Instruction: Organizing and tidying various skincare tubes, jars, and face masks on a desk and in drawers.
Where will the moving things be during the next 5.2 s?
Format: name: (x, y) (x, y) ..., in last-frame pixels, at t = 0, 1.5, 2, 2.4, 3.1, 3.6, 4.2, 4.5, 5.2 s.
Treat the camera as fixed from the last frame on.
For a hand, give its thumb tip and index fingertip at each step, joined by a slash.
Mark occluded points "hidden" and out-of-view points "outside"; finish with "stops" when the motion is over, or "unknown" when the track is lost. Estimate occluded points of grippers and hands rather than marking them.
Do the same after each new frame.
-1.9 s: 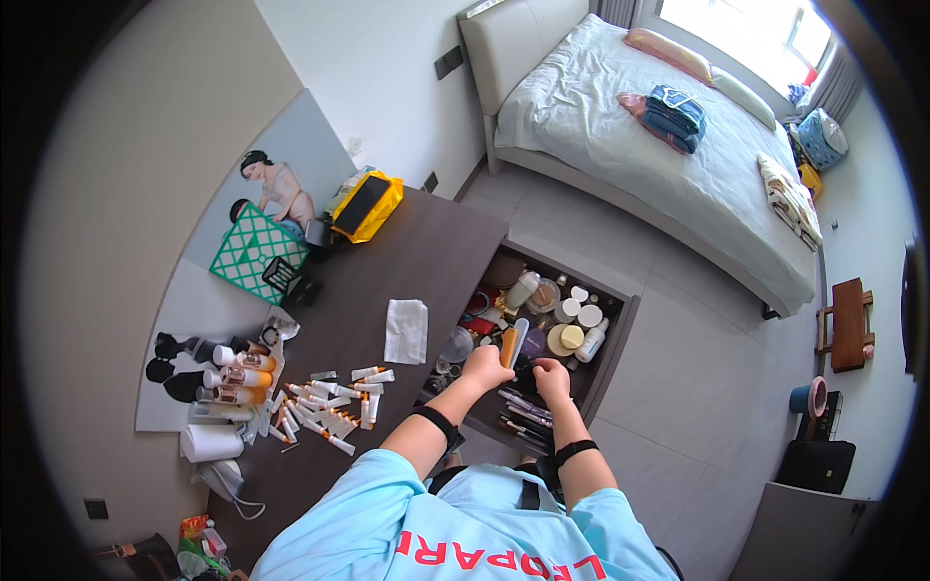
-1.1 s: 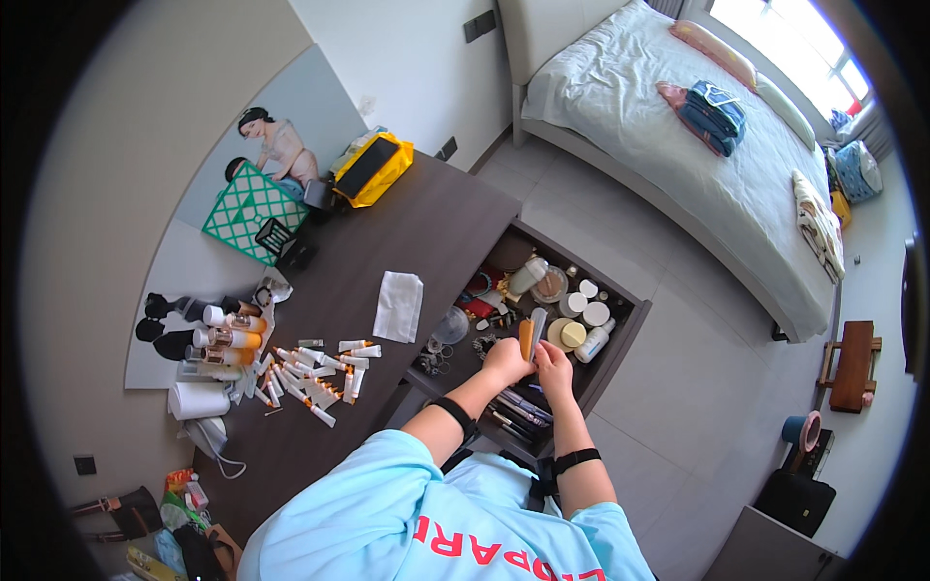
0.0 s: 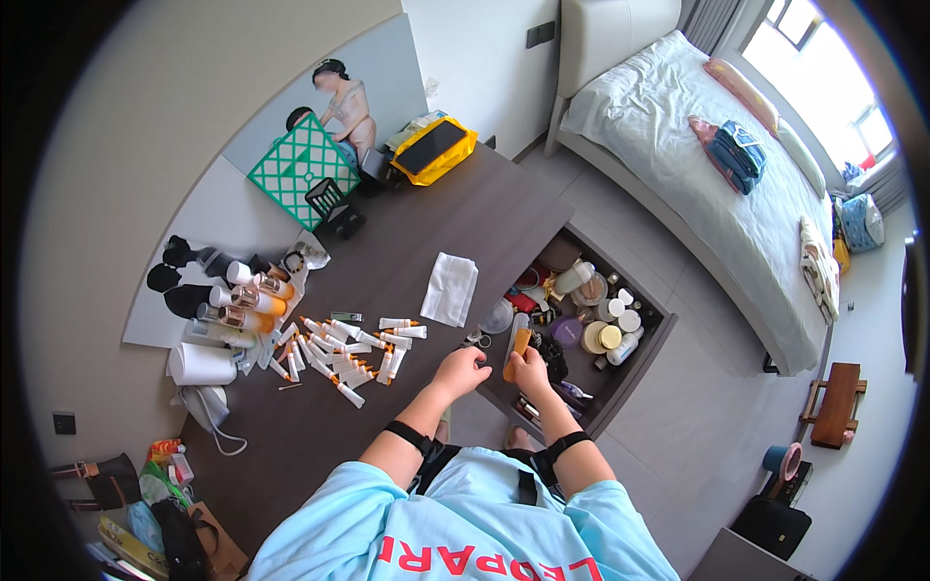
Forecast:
orange and grey nail files: (517, 350) (495, 353) stops
small green packet: (346, 317) (346, 317) (346, 317) (346, 317) (346, 317) (345, 315) (350, 305) (351, 324) (368, 320)
flat light blue case: (267, 353) (267, 353) (267, 353) (267, 353) (267, 353) (272, 348) (272, 366) (280, 352) (289, 360)
left hand: (489, 366)/(481, 354) (466, 359)/(461, 353) (460, 361)/(454, 353) (406, 344)/(400, 339) (285, 348)/(276, 340) (291, 355)/(277, 348) (290, 363)/(286, 360) (298, 339)/(296, 354) (316, 357)/(313, 358)
right hand: (514, 351)/(520, 348) (494, 354)/(496, 353) (496, 354)/(499, 355) (462, 330)/(464, 327) (377, 335)/(379, 329) (368, 313)/(365, 299) (362, 311)/(372, 300) (366, 328)/(371, 317) (378, 330)/(386, 323)

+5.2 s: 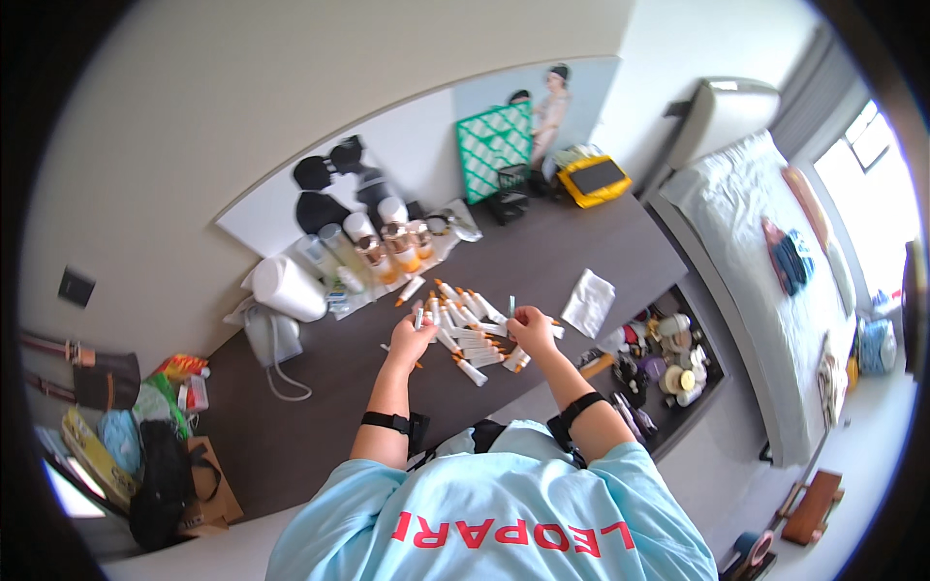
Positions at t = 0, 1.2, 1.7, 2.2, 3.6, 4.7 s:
small green packet: (511, 306) (588, 353) hidden hidden hidden hidden
flat light blue case: (418, 318) (537, 352) (580, 368) (597, 376) (594, 366) (594, 366)
left hand: (436, 324)/(430, 325) (541, 364)/(539, 361) (580, 379)/(578, 357) (571, 377)/(569, 364) (487, 360)/(480, 349) (510, 347)/(505, 332)
right hand: (510, 319)/(514, 314) (583, 355)/(581, 347) (605, 369)/(596, 369) (597, 369)/(597, 369) (529, 364)/(537, 317) (537, 349)/(535, 323)

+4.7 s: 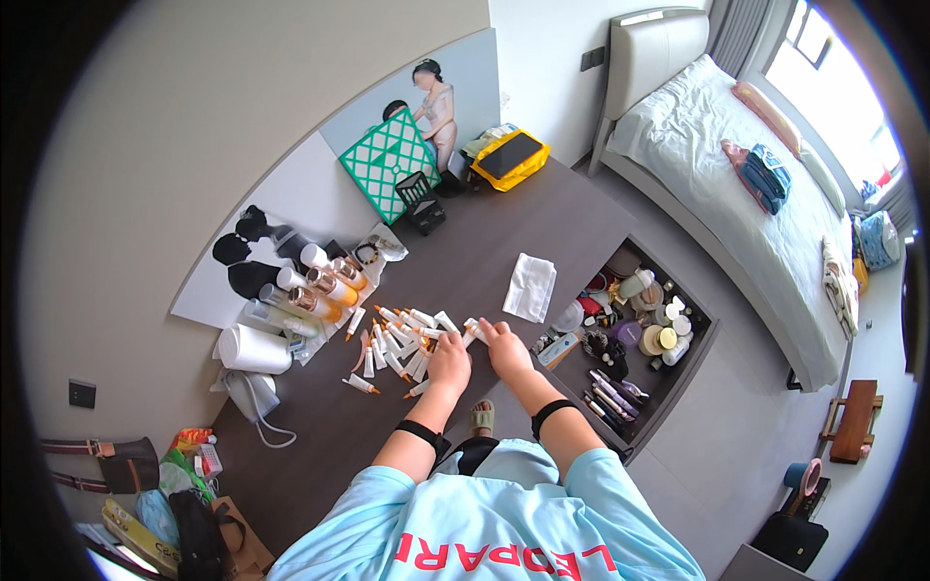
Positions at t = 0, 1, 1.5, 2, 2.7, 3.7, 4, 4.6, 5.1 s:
bunch of white tubes with orange caps: (466, 336) (621, 367) (638, 376) (640, 373) (643, 370) (640, 376) (646, 374) (645, 373) (645, 365)
left hand: (464, 350)/(454, 337) (619, 357)/(622, 352) (633, 362)/(632, 363) (634, 360)/(630, 357) (638, 359)/(635, 356) (639, 371)/(637, 366) (644, 364)/(644, 360) (648, 364)/(648, 359) (645, 356)/(647, 357)
right hand: (490, 345)/(481, 320) (617, 374)/(621, 357) (671, 379)/(670, 370) (666, 369)/(667, 358) (675, 340)/(679, 328) (668, 362)/(667, 357) (667, 360)/(666, 357) (668, 360)/(668, 354) (655, 357)/(661, 342)

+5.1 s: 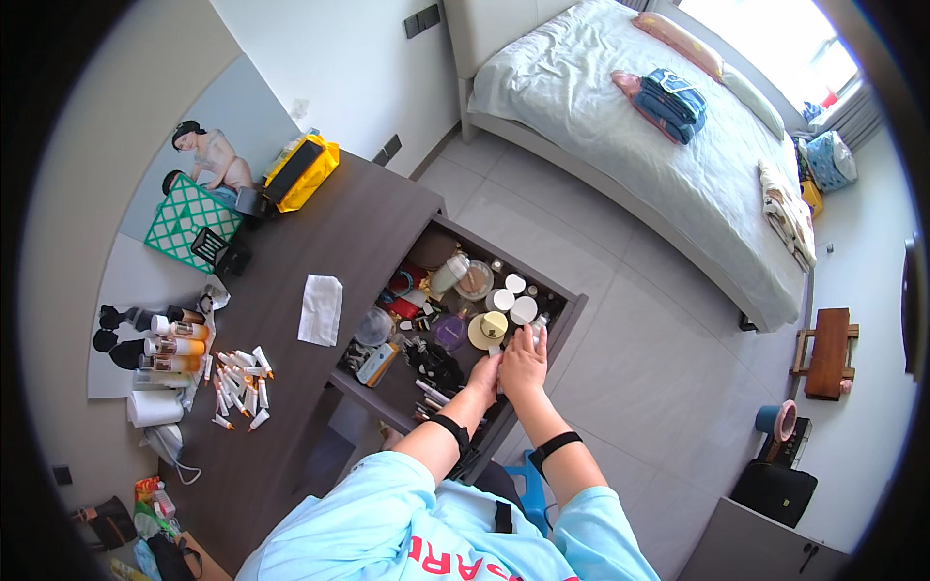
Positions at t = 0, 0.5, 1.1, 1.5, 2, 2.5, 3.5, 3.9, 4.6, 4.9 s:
left hand: (502, 350)/(509, 350) (500, 344)/(514, 344) (503, 343)/(514, 342) (499, 344)/(511, 345) (504, 348)/(516, 351) (506, 350)/(516, 353) (500, 368)/(501, 365) (477, 362)/(481, 358) (311, 402)/(320, 399) (304, 421)/(314, 417)
right hand: (506, 353)/(515, 333) (510, 341)/(521, 327) (511, 340)/(522, 326) (514, 341)/(528, 328) (516, 346)/(526, 324) (519, 352)/(526, 333) (530, 352)/(525, 343) (530, 351)/(525, 343) (419, 431)/(427, 410) (423, 440)/(431, 404)

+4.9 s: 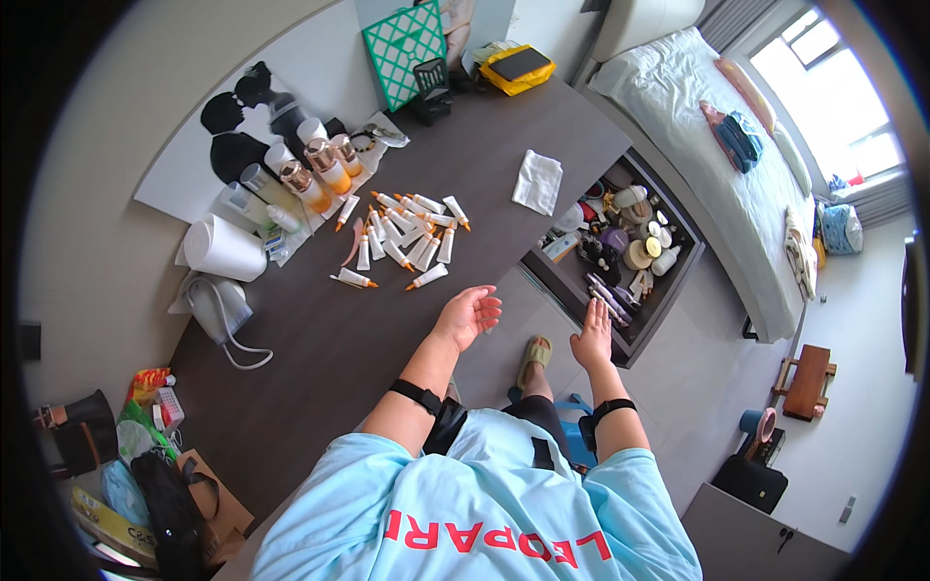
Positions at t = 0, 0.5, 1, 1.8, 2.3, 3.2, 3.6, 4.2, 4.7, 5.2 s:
bunch of white tubes with orange caps: (429, 247) (429, 247) (429, 247) (430, 239) (439, 232) (519, 229) (613, 285) (628, 282) (633, 282) (638, 282)
left hand: (481, 288)/(491, 286) (436, 296)/(433, 291) (434, 301)/(421, 289) (431, 251)/(424, 234) (421, 244)/(415, 231) (489, 238)/(477, 231) (613, 273)/(611, 274) (621, 268)/(617, 272) (562, 220)/(566, 225) (401, 254)/(386, 242)
right hand: (576, 331)/(596, 296) (537, 302)/(550, 269) (472, 267)/(462, 253) (446, 243)/(448, 225) (462, 213)/(463, 205) (551, 223)/(541, 229) (625, 287)/(620, 281) (637, 281)/(634, 280) (619, 258)/(617, 252) (461, 228)/(456, 224)

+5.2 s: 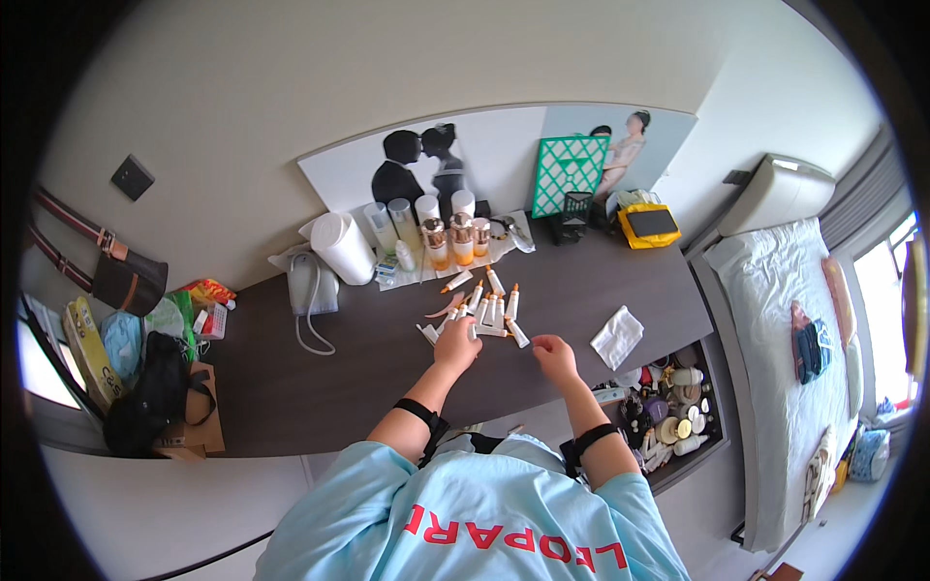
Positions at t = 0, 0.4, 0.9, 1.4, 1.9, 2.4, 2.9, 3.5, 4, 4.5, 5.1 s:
bunch of white tubes with orange caps: (480, 330) (460, 331) (461, 327) (468, 315) (489, 329) (599, 399) (645, 452) (653, 449) stops
left hand: (481, 337)/(474, 321) (448, 331)/(433, 325) (443, 326)/(434, 322) (467, 317)/(456, 296) (470, 332)/(467, 299) (601, 388)/(602, 387) (641, 436)/(643, 434) (640, 415)/(636, 419) (542, 325)/(545, 327) (479, 290)/(469, 278) (503, 276)/(506, 269)
right hand: (539, 343)/(536, 337) (493, 336)/(491, 325) (489, 330)/(496, 331) (494, 336)/(504, 324) (519, 344)/(528, 348) (616, 393)/(609, 395) (650, 449)/(649, 445) (651, 449)/(652, 446) (586, 354)/(582, 349) (515, 341)/(516, 336) (526, 352)/(526, 346)

